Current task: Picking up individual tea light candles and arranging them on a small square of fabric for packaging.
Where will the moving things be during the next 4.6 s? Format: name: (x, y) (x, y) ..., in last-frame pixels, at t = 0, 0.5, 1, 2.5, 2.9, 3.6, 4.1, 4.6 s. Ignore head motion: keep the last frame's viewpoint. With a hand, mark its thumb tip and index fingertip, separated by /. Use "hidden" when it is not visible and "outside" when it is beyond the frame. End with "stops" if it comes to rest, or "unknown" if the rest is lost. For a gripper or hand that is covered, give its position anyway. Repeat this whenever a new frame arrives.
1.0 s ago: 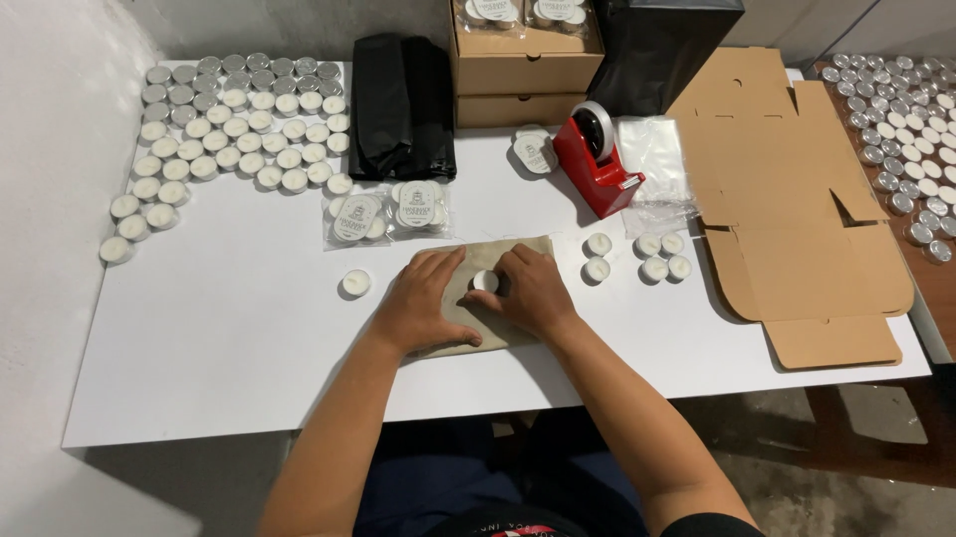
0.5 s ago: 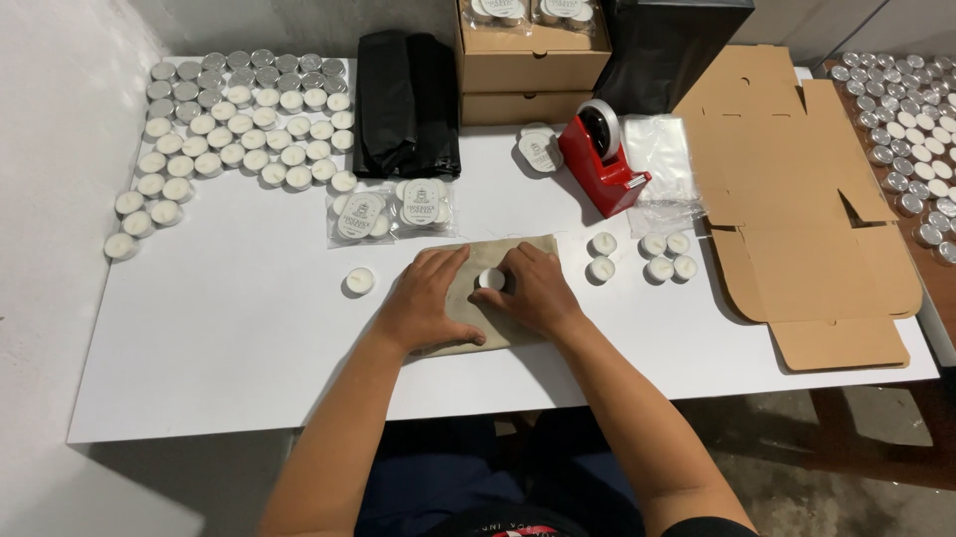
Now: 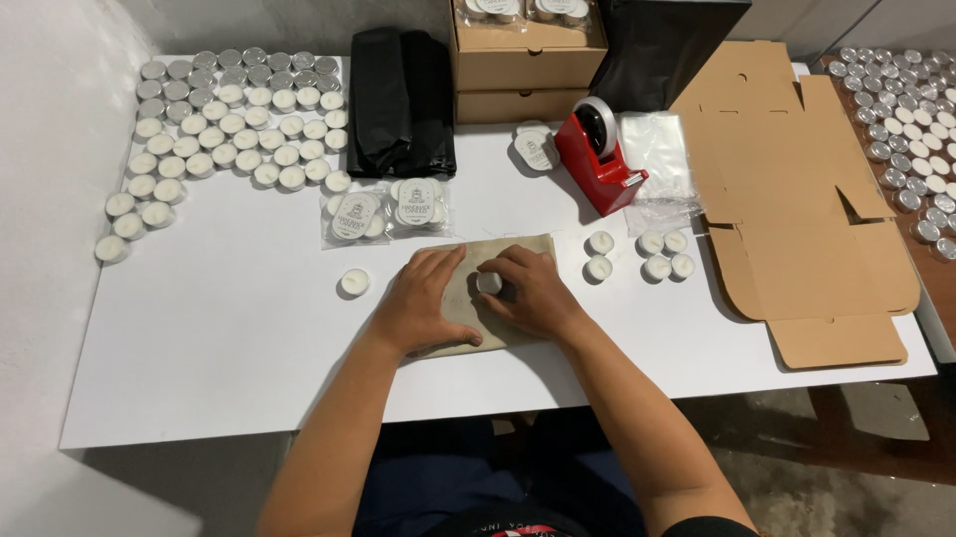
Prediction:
white tea light candle in metal cup: (488, 282) (486, 301) (487, 288) (489, 277) (485, 293) (488, 269) (483, 293) (485, 296)
right hand: (483, 297)/(480, 269) (479, 306)/(486, 283) (479, 300)/(483, 272) (487, 274)/(484, 258) (477, 298)/(481, 271) (478, 282)/(476, 253) (473, 302)/(480, 277) (477, 304)/(480, 281)

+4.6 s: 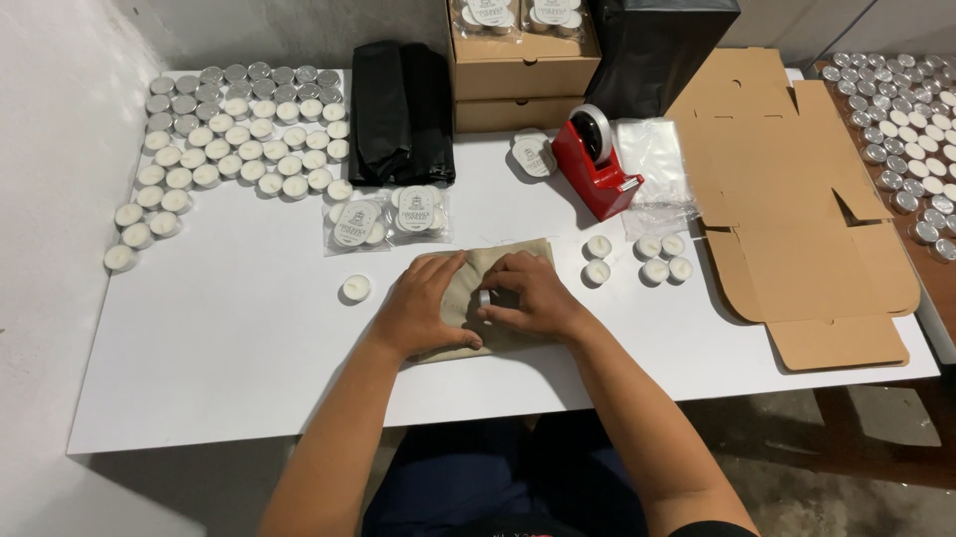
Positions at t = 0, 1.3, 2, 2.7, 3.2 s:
right hand: (477, 311)/(481, 288) (483, 291)/(478, 264) (483, 292)/(482, 271) (482, 313)/(485, 293) (486, 301)/(482, 268)

